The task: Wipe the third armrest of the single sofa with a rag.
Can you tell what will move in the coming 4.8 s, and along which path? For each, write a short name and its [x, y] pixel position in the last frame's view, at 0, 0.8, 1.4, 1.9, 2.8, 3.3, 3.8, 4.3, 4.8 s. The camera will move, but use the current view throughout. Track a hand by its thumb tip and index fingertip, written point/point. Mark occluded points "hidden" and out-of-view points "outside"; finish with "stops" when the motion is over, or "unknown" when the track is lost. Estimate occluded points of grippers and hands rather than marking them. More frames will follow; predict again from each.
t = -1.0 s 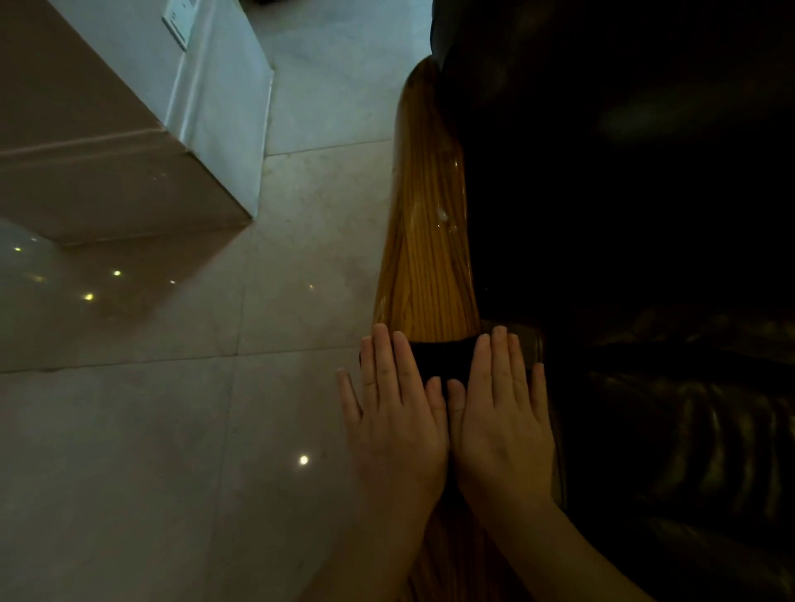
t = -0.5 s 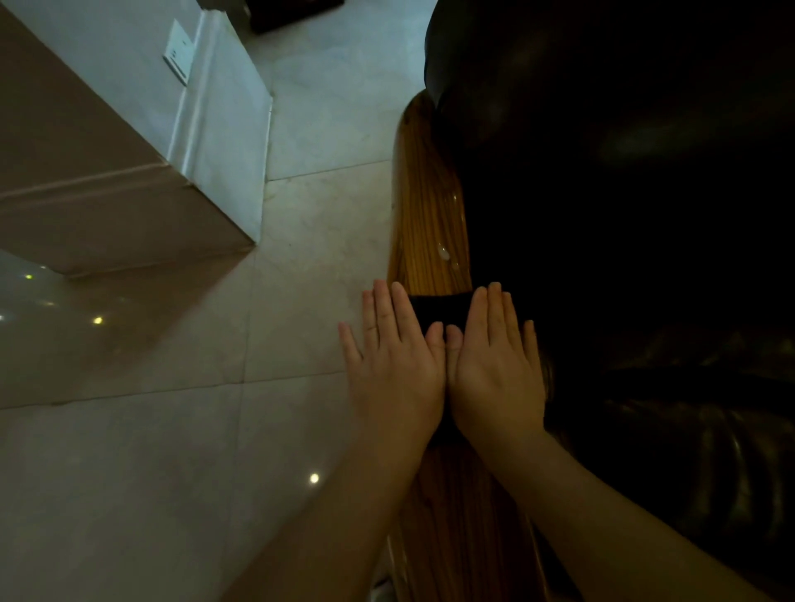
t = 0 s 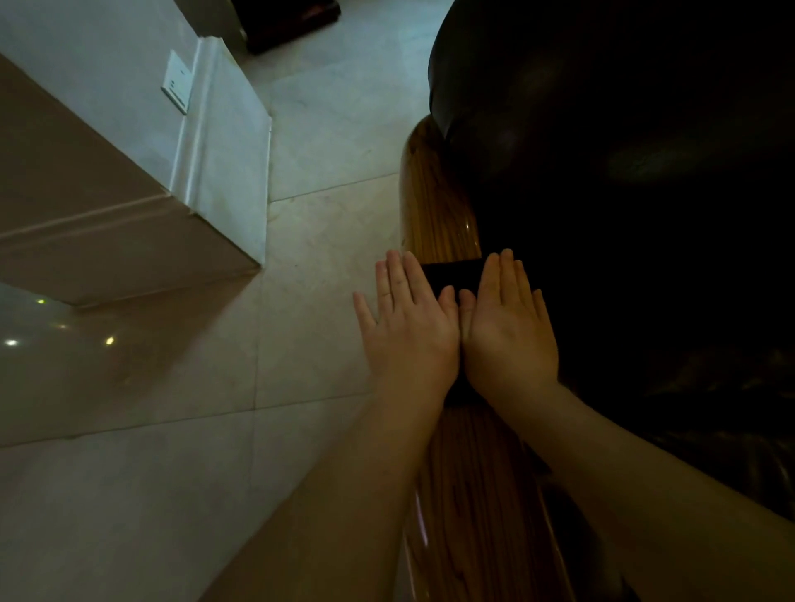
black rag: [460, 325] [445, 273] [468, 397] [502, 559] outside outside hidden hidden hidden
left hand: [445, 288]/[403, 253] [435, 236]/[398, 211] [452, 358]/[407, 313] [484, 529]/[432, 476] [463, 558]/[437, 483] outside unknown
right hand: [468, 292]/[500, 255] [453, 238]/[482, 205] [475, 367]/[502, 320] [512, 529]/[539, 468] [516, 541]/[509, 461] outside unknown

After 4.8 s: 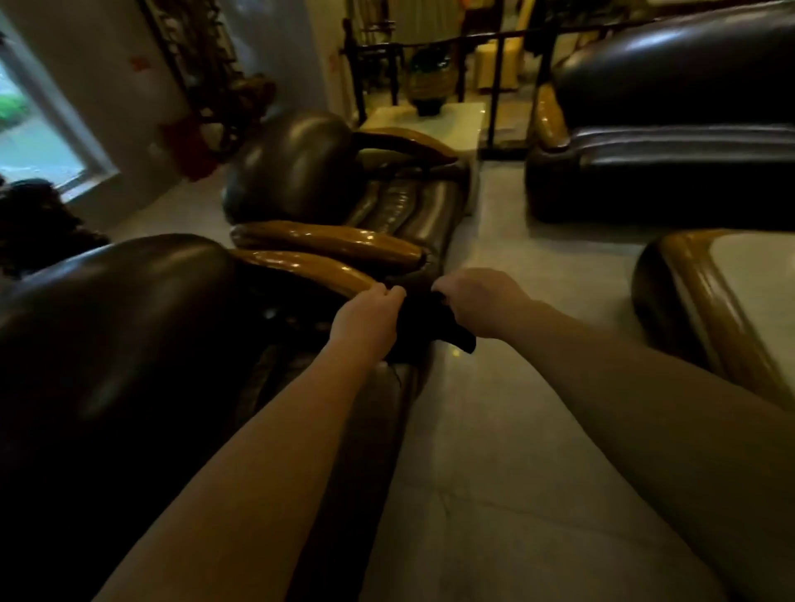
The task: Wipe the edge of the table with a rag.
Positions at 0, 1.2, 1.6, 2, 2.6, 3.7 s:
black rag: [429, 320] [635, 178] [696, 150] [733, 151] [764, 184] [750, 263]
left hand: [392, 322]/[404, 294] [617, 160]/[625, 158] [678, 136]/[689, 133] [716, 146]/[729, 142] [750, 176]/[765, 178] [769, 249]/[773, 251]
right hand: [446, 300]/[436, 297] [661, 169]/[657, 165] [721, 142]/[717, 141] [753, 148]/[749, 152] [777, 186]/[771, 190] [784, 271]/[789, 280]

